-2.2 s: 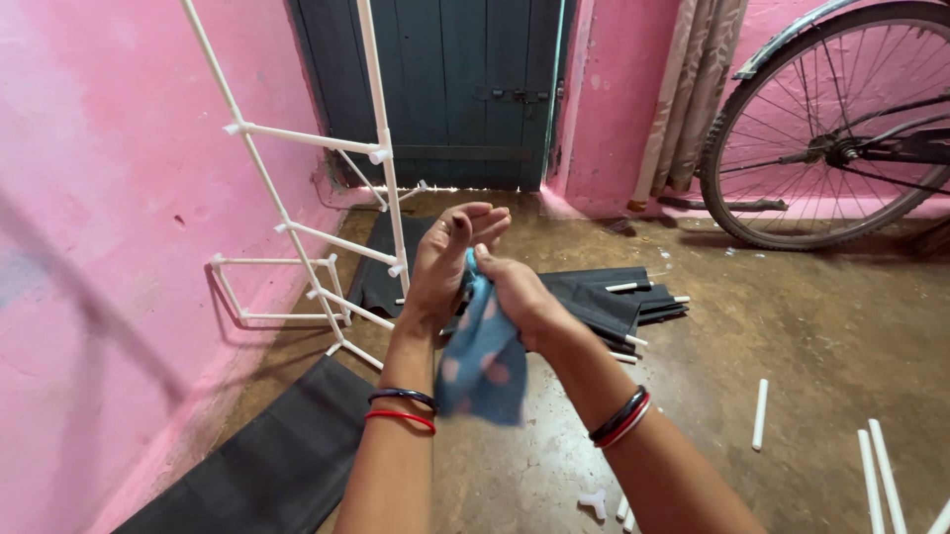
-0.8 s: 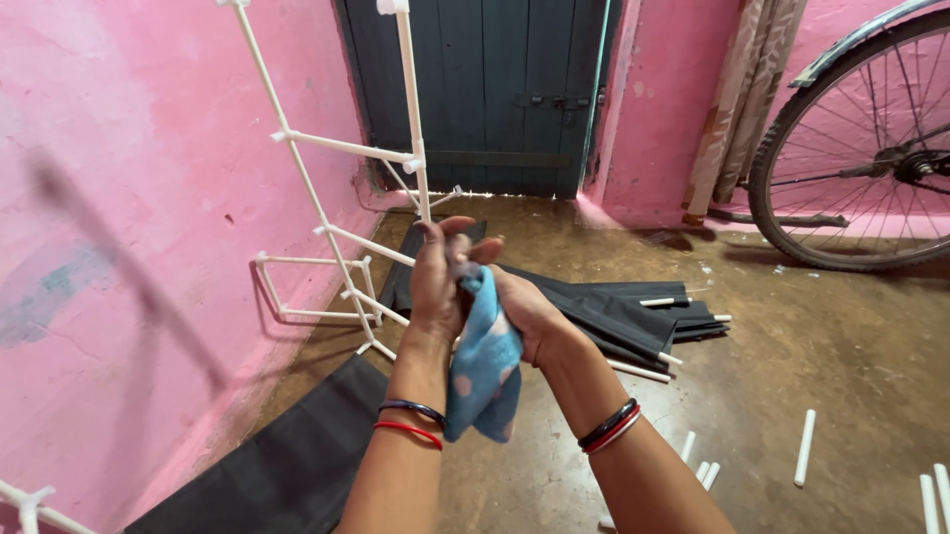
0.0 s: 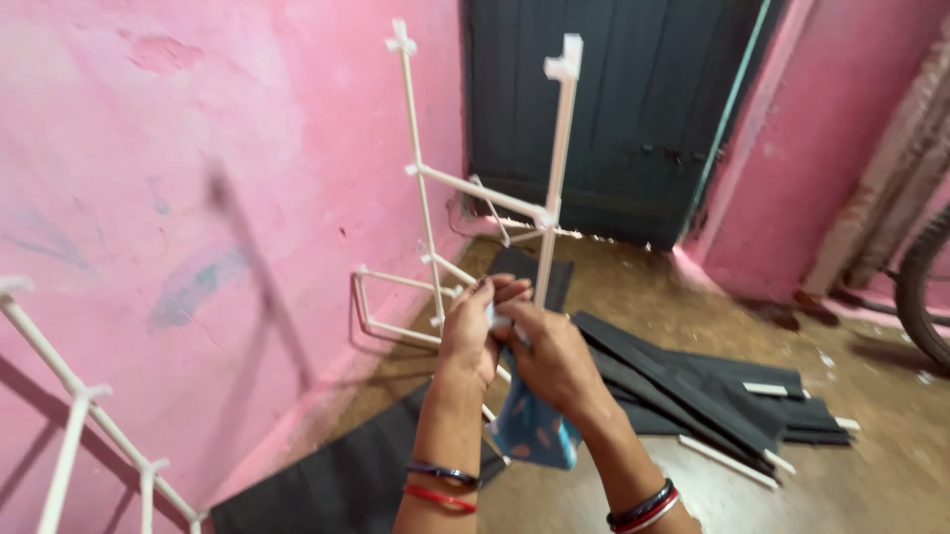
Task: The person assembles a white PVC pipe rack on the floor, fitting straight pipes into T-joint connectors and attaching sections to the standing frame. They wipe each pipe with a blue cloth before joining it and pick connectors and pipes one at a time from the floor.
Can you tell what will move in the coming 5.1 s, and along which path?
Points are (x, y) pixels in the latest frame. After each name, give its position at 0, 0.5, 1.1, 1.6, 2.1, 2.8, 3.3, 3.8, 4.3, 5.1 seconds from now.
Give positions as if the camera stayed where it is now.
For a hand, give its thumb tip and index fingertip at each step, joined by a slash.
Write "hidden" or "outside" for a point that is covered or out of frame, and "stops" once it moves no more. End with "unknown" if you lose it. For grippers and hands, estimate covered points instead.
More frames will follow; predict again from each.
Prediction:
blue polka-dot cloth: (531, 415) (376, 266) (117, 222) (10, 173) (21, 167) (20, 173) outside (12, 179) (90, 153) outside
white plastic pipe connector: (496, 316) (312, 137) outside outside outside outside outside outside outside outside
left hand: (487, 278)/(508, 278) (325, 151)/(336, 139) outside outside outside outside outside outside outside outside
right hand: (505, 330)/(499, 311) (346, 174)/(344, 167) (24, 83)/(47, 97) outside outside outside outside outside outside outside

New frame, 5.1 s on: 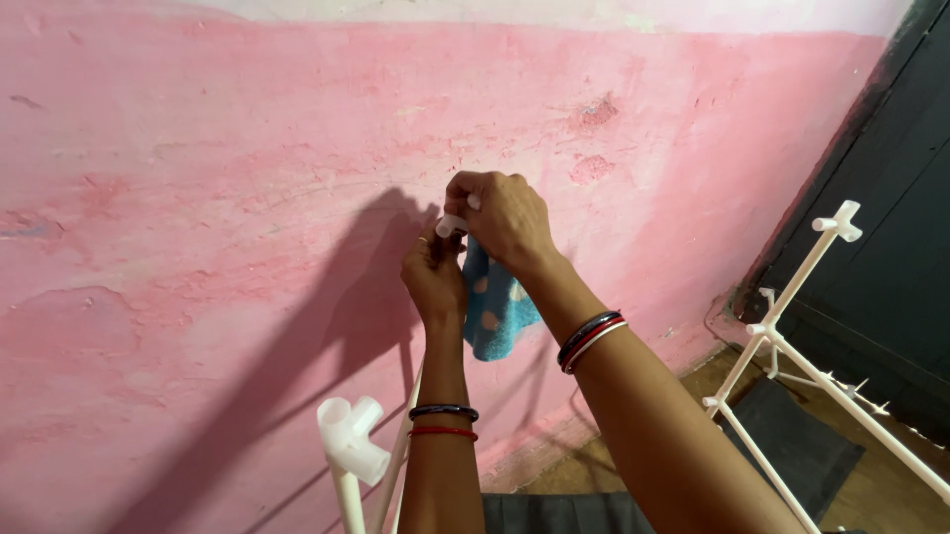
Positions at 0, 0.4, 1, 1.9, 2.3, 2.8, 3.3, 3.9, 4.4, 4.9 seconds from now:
blue polka-dot cloth: (496, 304) (504, 324) (516, 446) outside outside outside outside outside outside outside
white plastic pipe connector: (453, 223) (453, 231) (432, 288) (432, 288) (432, 288) hidden hidden hidden hidden hidden
left hand: (450, 232)/(453, 222) (451, 248)/(449, 237) (470, 416)/(475, 378) (331, 423)/(365, 430) outside/(421, 513) outside outside outside outside outside
right hand: (443, 224)/(456, 206) (460, 229)/(457, 190) (445, 323)/(437, 312) (310, 440)/(312, 365) (467, 441)/(505, 356) outside outside outside unknown

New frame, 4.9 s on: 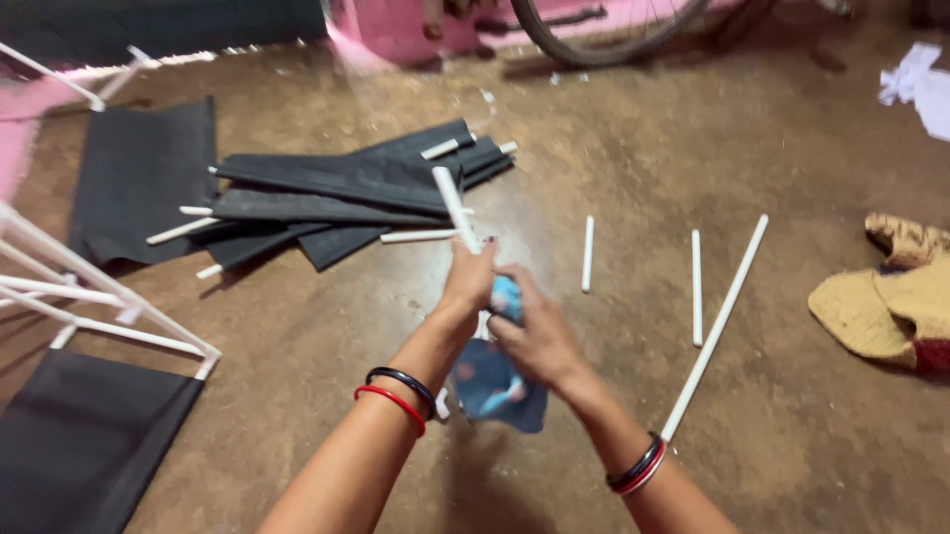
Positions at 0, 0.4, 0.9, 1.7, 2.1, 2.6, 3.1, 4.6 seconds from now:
blue polka-dot cloth: (497, 374) (219, 340) outside (382, 154) (263, 154) (101, 404) (16, 438) (124, 203)
white PVC pipe: (465, 230) (178, 233) outside (265, 199) (151, 56) outside outside outside
left hand: (493, 238)/(484, 235) (237, 192)/(281, 185) outside (199, 252)/(242, 276) (224, 207)/(252, 193) outside outside outside
right hand: (497, 316)/(499, 280) (142, 171)/(216, 132) outside (402, 27)/(389, 44) (241, 43)/(246, 74) outside outside (197, 5)/(181, 58)

